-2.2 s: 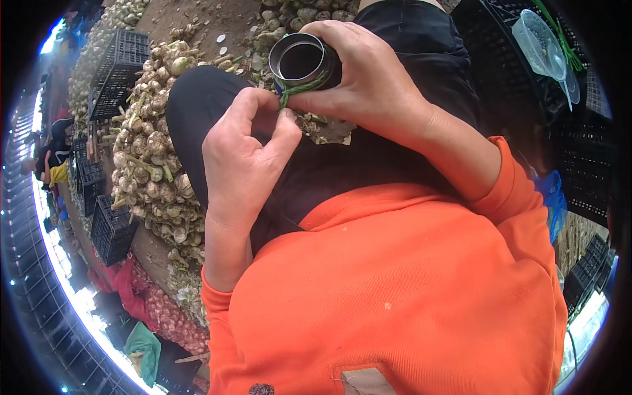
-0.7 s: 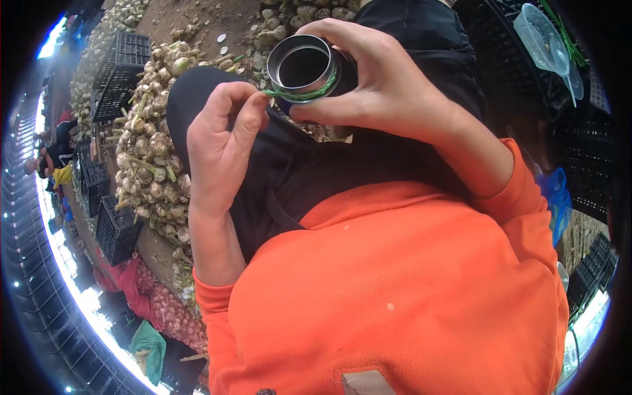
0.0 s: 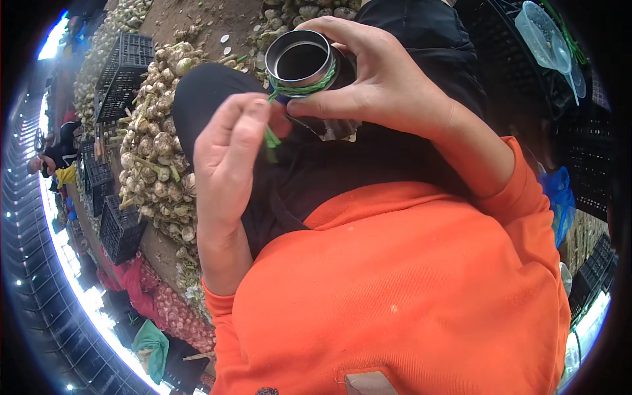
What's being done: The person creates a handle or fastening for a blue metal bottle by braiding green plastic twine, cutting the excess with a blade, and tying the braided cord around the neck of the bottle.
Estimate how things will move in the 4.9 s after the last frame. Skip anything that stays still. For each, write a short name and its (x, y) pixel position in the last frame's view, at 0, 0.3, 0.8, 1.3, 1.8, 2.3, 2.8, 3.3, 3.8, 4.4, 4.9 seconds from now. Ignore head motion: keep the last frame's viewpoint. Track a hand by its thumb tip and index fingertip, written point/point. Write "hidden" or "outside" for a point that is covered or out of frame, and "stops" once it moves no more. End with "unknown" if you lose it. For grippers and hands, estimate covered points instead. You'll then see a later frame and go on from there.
blue metal bottle: (310, 67) (296, 65) (292, 54) (293, 59) (288, 68) (302, 77) (298, 83) (257, 96) (227, 98) outside (562, 121)
green braided twine loop: (291, 92) (275, 96) (267, 94) (285, 103) (326, 107) (333, 47) outside outside outside hidden hidden
left hand: (270, 107)/(290, 107) (247, 104)/(251, 82) (245, 109)/(237, 81) (266, 110)/(264, 102) (318, 136)/(311, 139) (273, 122)/(248, 102) (286, 107)/(256, 46) (311, 113)/(263, 45) (315, 126)/(288, 82) (244, 109)/(195, 71) (175, 117)/(166, 90)
right hand: (299, 103)/(296, 40) (289, 105)/(282, 39) (281, 115)/(268, 17) (296, 106)/(280, 31) (341, 119)/(327, 40) (374, 52)/(371, 57) unknown

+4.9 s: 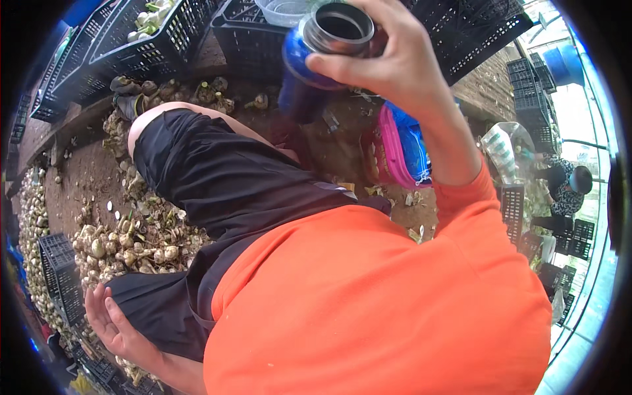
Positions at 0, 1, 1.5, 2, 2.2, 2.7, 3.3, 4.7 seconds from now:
blue metal bottle: (318, 57) (357, 83) (359, 74) (360, 75) (360, 77) (369, 77) stops
green braided twine loop: hidden hidden hidden hidden hidden (392, 13) (148, 223) (121, 198)
left hand: (106, 299)/(90, 285) (119, 277)/(110, 263) (120, 272)/(112, 258) (137, 267)/(130, 253) (142, 267)/(134, 254) (134, 266)/(128, 248) (104, 231)/(109, 203) (128, 227)/(126, 217)
right hand: (320, 31)/(332, 10) (359, 75)/(378, 67) (361, 71)/(379, 66) (363, 74)/(385, 66) (363, 76)/(385, 67) (418, 18)/(413, 16) (223, 227)/(198, 231) (130, 201)/(133, 207)

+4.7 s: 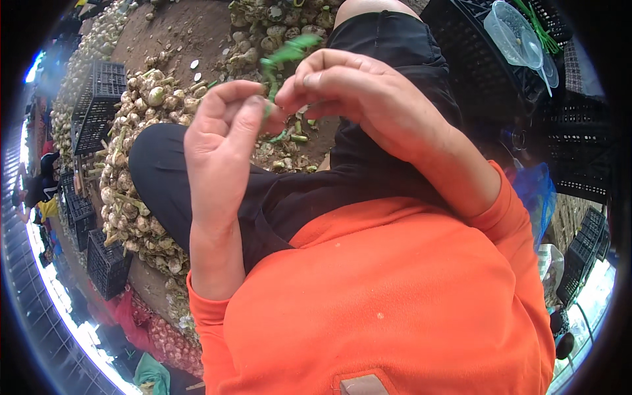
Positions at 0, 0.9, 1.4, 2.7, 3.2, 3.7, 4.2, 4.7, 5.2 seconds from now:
green braided twine loop: (278, 61) (269, 68) (270, 78) (257, 68) (259, 69) (270, 42) (278, 53) (497, 55) hidden
left hand: (257, 99)/(260, 85) (158, 112)/(168, 88) (170, 123)/(166, 96) (171, 116)/(180, 115) (168, 112)/(182, 109) (190, 111)/(207, 104) (183, 113)/(196, 114) (199, 143)/(215, 129) (165, 149)/(147, 126)
right hand: (304, 74)/(288, 82) (363, 8)/(366, 59) (364, 28)/(396, 69) (331, 44)/(324, 69) (352, 39)/(348, 66) (334, 39)/(317, 68) (335, 59)/(313, 72) (538, 103)/(525, 79) unknown

